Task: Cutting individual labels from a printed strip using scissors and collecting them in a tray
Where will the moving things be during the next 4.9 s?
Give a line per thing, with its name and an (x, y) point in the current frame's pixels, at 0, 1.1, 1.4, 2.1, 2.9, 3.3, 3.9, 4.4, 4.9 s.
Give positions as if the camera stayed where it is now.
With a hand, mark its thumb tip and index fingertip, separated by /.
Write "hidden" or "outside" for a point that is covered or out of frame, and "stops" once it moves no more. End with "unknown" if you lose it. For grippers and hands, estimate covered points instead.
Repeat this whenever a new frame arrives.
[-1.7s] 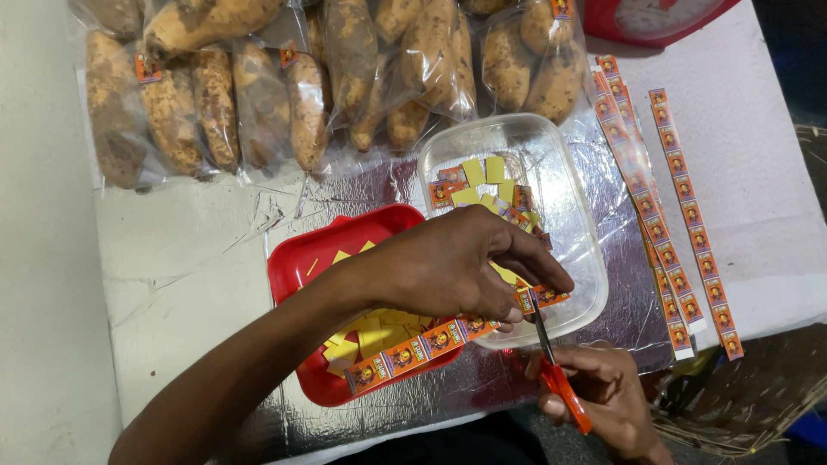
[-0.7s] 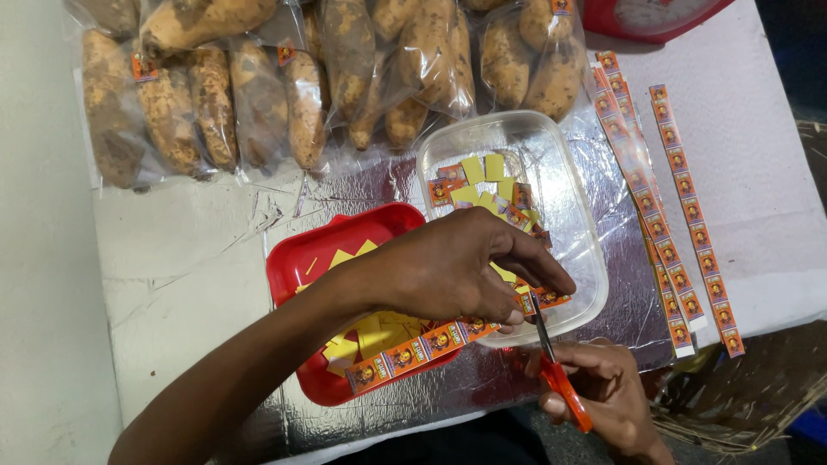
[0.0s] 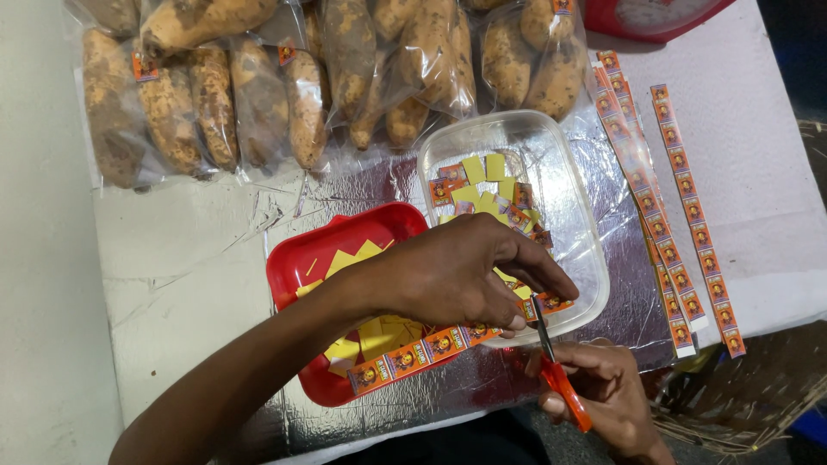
orange-handled scissors: (552, 367) (564, 372) (549, 375) (470, 397) (461, 390) (463, 389) (463, 389) (461, 393) (457, 394)
orange printed label strip: (455, 340) (436, 324) (371, 355) (325, 384) (326, 385) (323, 389) stops
left hand: (517, 326)/(572, 299) (522, 287)/(526, 256) (458, 322)/(459, 303) (396, 344)/(404, 330) (393, 341)/(405, 338) (390, 344)/(405, 340) (393, 342)/(405, 343) (396, 347)/(409, 348) (399, 356)/(404, 360)
right hand: (539, 398)/(529, 370) (559, 410)/(538, 384) (538, 408)/(525, 384) (458, 438)/(445, 409) (450, 430)/(446, 410) (456, 431)/(447, 403) (454, 427)/(448, 405) (456, 432)/(446, 395) (453, 433)/(441, 394)

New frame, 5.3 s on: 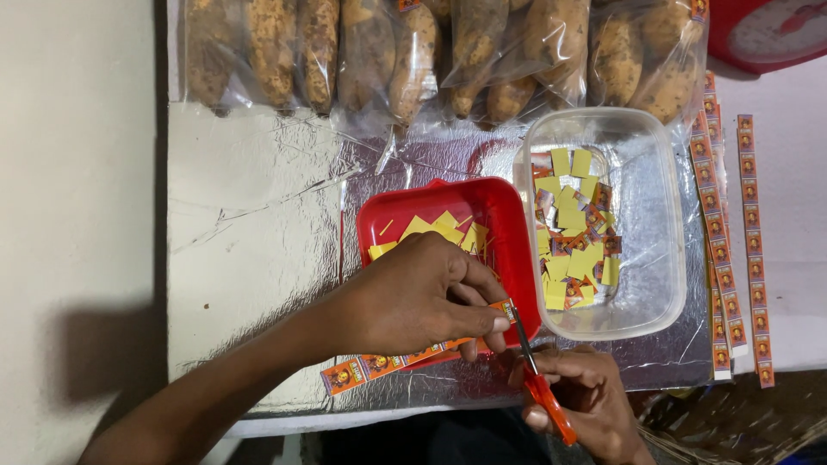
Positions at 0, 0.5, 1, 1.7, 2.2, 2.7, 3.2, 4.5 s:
orange-handled scissors: (535, 376) (537, 377) (536, 376) (536, 375) (539, 373) (564, 383) (622, 384) (637, 365)
orange printed label strip: (420, 353) (421, 355) (422, 356) (424, 357) (417, 344) (433, 320) (498, 318) (588, 299)
left hand: (507, 327)/(507, 333) (507, 334)/(506, 337) (508, 333)/(507, 339) (506, 334)/(507, 340) (504, 319)/(504, 315) (518, 285)/(499, 270) (555, 289)/(586, 262) (636, 286)/(692, 282)
right hand: (525, 411)/(513, 384) (524, 411)/(518, 392) (523, 411)/(518, 392) (524, 411)/(518, 387) (528, 409)/(515, 386) (555, 421)/(544, 393) (616, 417)/(590, 391) (638, 403)/(605, 377)

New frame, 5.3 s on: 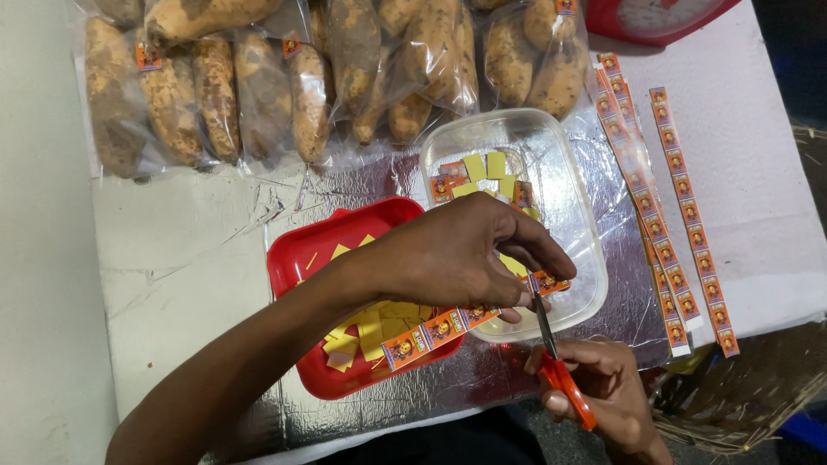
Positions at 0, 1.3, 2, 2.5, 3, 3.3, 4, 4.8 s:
orange printed label strip: (476, 314) (477, 316) (477, 317) (479, 322) (478, 323) (478, 325) (479, 324) (458, 318)
left hand: (517, 299)/(570, 281) (522, 305)/(572, 284) (518, 306)/(571, 284) (523, 315)/(575, 289) (522, 315)/(572, 290) (522, 315)/(575, 294) (523, 315)/(577, 293) (497, 287)/(558, 247)

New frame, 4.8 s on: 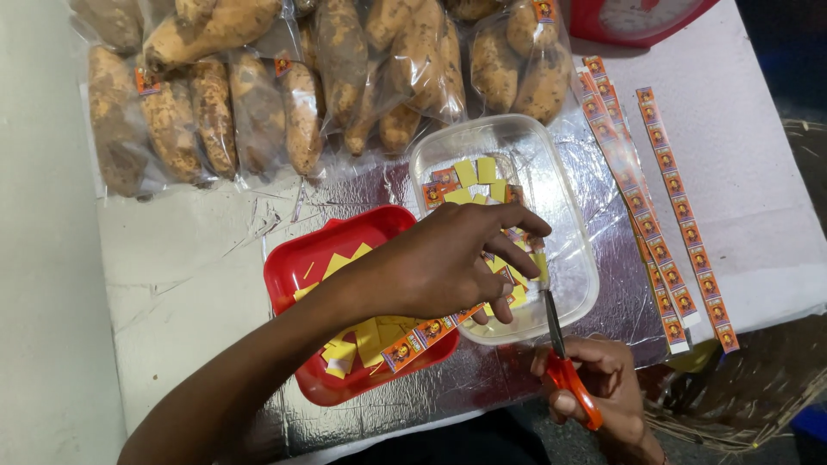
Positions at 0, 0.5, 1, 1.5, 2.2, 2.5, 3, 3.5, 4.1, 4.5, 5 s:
orange-handled scissors: (561, 362) (558, 360) (528, 371) (465, 404) (476, 391) (474, 387) (457, 393) (447, 393) (449, 388) (447, 387) (455, 385)
orange printed label strip: (450, 320) (432, 299) (356, 356) (332, 354) (346, 351) (337, 355) (332, 371) stops
left hand: (486, 289)/(545, 248) (504, 264)/(511, 250) (402, 318)/(401, 317) (386, 315)/(384, 315) (394, 324)/(406, 308) (390, 320)/(394, 343) (396, 341)/(385, 377) (387, 344)/(390, 362) (387, 343)/(383, 369) (388, 340)/(380, 376) (390, 337)/(381, 369)
right hand: (555, 400)/(536, 377) (551, 400)/(534, 376) (511, 403)/(506, 376) (434, 435)/(441, 405) (454, 420)/(450, 375) (458, 434)/(449, 385) (450, 436)/(437, 393) (442, 435)/(429, 386) (448, 430)/(439, 377) (448, 426)/(439, 375) (455, 424)/(446, 374)

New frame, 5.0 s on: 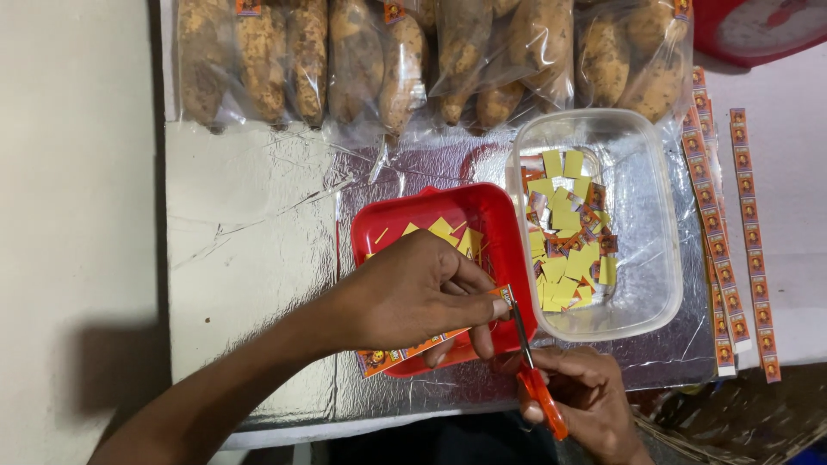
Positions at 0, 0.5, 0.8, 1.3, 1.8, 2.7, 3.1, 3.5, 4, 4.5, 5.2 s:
orange-handled scissors: (531, 371) (529, 370) (531, 371) (529, 371) (532, 372) (531, 370) (531, 369) (529, 368) (547, 379) (598, 371) (638, 361)
orange printed label strip: (434, 338) (432, 338) (433, 342) (433, 344) (435, 344) (439, 350) (439, 351) (437, 350) (442, 324) (483, 320) (610, 290)
left hand: (507, 312)/(491, 344) (506, 315)/(496, 341) (506, 319)/(492, 344) (506, 319)/(502, 340) (509, 320)/(498, 347) (513, 324)/(497, 355) (514, 327)/(494, 362) (510, 326)/(487, 362) (511, 299)/(493, 270) (535, 281)/(553, 269) (659, 286)/(692, 265)
right hand: (527, 409)/(522, 358) (522, 408)/(517, 358) (523, 408)/(510, 364) (522, 407)/(513, 362) (524, 409)/(511, 367) (520, 406)/(510, 363) (526, 409)/(519, 362) (519, 406)/(512, 365) (537, 415)/(521, 382) (588, 406)/(572, 367) (635, 401)/(610, 361)

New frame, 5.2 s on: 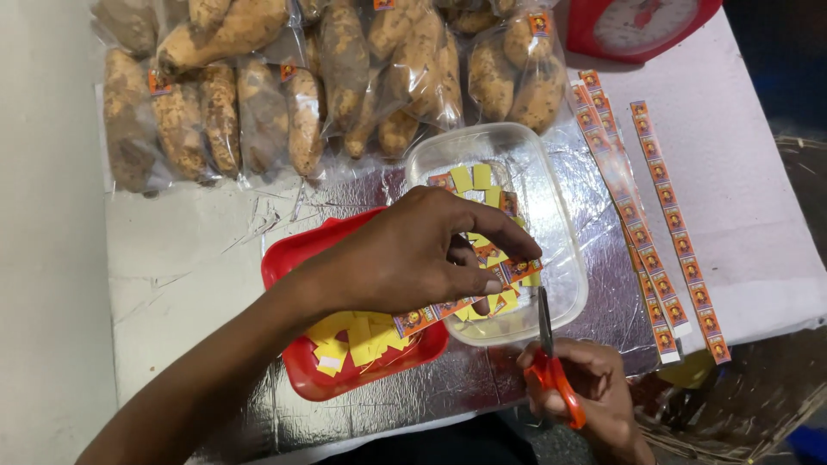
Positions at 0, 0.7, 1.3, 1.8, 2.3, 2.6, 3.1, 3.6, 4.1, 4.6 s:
orange-handled scissors: (548, 360) (537, 358) (533, 364) (527, 361) (526, 359) (525, 357) (531, 347) (524, 347) stops
left hand: (504, 287)/(534, 263) (494, 283)/(530, 271) (486, 299)/(531, 280) (485, 306)/(530, 285) (481, 303)/(525, 282) (482, 304)/(525, 283) (483, 292)/(528, 267) stops
right hand: (543, 400)/(527, 364) (541, 399)/(514, 369) (536, 409)/(505, 367) (524, 401)/(507, 363) (524, 398)/(506, 362) (525, 398)/(504, 361) (530, 385)/(506, 354) stops

